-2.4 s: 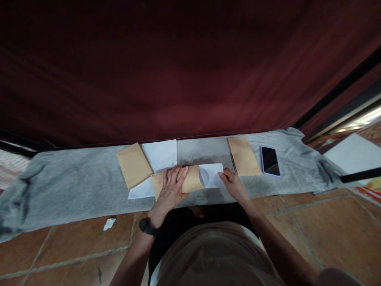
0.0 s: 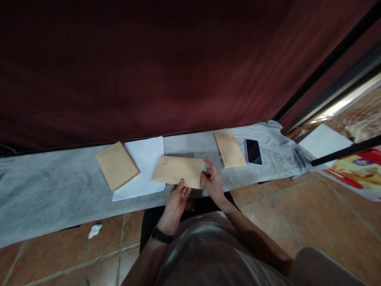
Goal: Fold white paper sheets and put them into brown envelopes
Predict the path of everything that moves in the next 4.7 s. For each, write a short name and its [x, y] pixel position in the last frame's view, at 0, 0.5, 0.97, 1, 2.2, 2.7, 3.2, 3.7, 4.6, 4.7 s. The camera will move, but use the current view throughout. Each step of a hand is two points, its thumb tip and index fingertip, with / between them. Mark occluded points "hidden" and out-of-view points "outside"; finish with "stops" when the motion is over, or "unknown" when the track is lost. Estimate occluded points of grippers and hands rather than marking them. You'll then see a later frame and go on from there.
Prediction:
brown envelope: [179, 171] [188, 160] [189, 159] [189, 160] stops
left hand: [186, 179]/[181, 183] [186, 165]/[181, 163] unknown
right hand: [202, 174]/[204, 162] [202, 174]/[204, 175] [202, 177]/[204, 177] [203, 177]/[205, 175] [200, 179]/[196, 174] [199, 179]/[195, 174] [199, 179]/[196, 174] [200, 179]/[196, 175] [190, 156]/[185, 149] [189, 156]/[185, 148]

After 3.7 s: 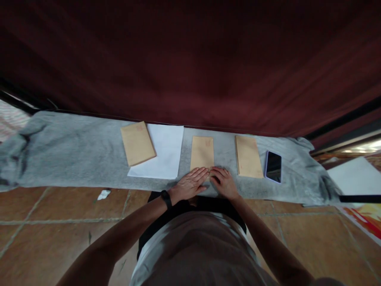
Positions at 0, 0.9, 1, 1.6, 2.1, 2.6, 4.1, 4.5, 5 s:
left hand: [206, 189]/[210, 174] [205, 193]/[208, 177] [205, 193]/[208, 177] [205, 195]/[208, 179] [207, 185]/[209, 174] [206, 170]/[208, 159] [196, 183]/[201, 175] [195, 186]/[199, 174] [207, 189]/[209, 176]
right hand: [212, 178]/[209, 173] [206, 152]/[203, 144] [206, 152]/[204, 143] [208, 181]/[204, 169] [211, 191]/[207, 178] [211, 189]/[207, 178] [204, 183]/[201, 175] [208, 187]/[206, 175] [212, 187]/[209, 176]

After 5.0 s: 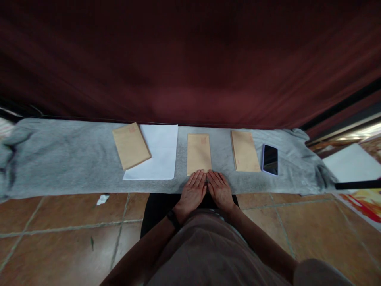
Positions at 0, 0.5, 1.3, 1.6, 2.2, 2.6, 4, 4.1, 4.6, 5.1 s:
left hand: [205, 187]/[207, 175] [195, 186]/[198, 174] [210, 150]/[208, 140] [205, 163]/[206, 154] [193, 172]/[186, 159] [202, 169]/[198, 157] [191, 172]/[191, 168] [200, 168]/[201, 163] [211, 149]/[212, 141] [211, 167]/[212, 158]
right hand: [210, 185]/[206, 174] [202, 187]/[200, 176] [206, 185]/[201, 174] [206, 185]/[202, 175] [204, 182]/[199, 175] [205, 174]/[203, 170] [206, 186]/[203, 174] stops

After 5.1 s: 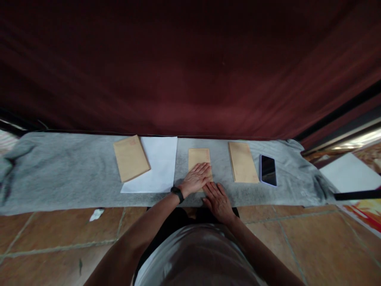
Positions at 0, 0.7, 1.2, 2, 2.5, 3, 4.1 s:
left hand: [209, 179]/[210, 168] [201, 212]/[204, 191] [202, 212]/[203, 192] [201, 209]/[204, 193] [205, 188]/[207, 177] [209, 163]/[209, 154] [204, 211]/[205, 190]
right hand: [205, 199]/[203, 187] [213, 200]/[209, 187] [207, 171]/[204, 162] [208, 189]/[205, 176] [211, 203]/[206, 190] [211, 202]/[205, 190] [208, 204]/[204, 189]

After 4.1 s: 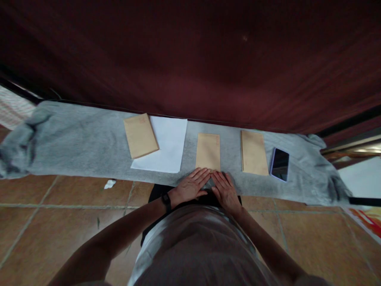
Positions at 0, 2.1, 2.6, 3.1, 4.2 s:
left hand: [208, 194]/[211, 176] [211, 190]/[214, 176] [210, 191]/[214, 177] [209, 190]/[214, 177] [221, 152]/[218, 141]

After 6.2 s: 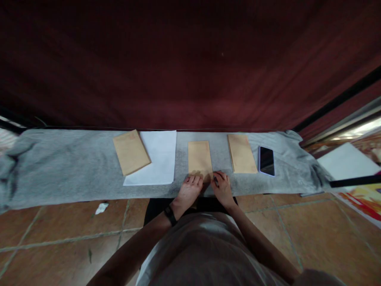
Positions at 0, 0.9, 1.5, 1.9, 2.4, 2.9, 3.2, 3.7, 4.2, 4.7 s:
brown envelope: [200, 161] [201, 160] [201, 160] [201, 160] [201, 160] [203, 157] [209, 154] [203, 162] stops
left hand: [200, 185]/[203, 180] [202, 175]/[201, 179] [207, 194]/[203, 179] [200, 192]/[195, 178] [194, 180]/[193, 170] [196, 176]/[195, 167] [209, 173]/[204, 165] [203, 181]/[199, 178] [195, 183]/[192, 175] [215, 186]/[214, 172]
right hand: [214, 180]/[212, 174] [207, 189]/[201, 178] [206, 192]/[202, 179] [211, 191]/[209, 178] [204, 191]/[201, 180] [202, 183]/[202, 176] [217, 171]/[215, 170] [217, 180]/[216, 178] [210, 192]/[205, 182] [210, 194]/[205, 186]

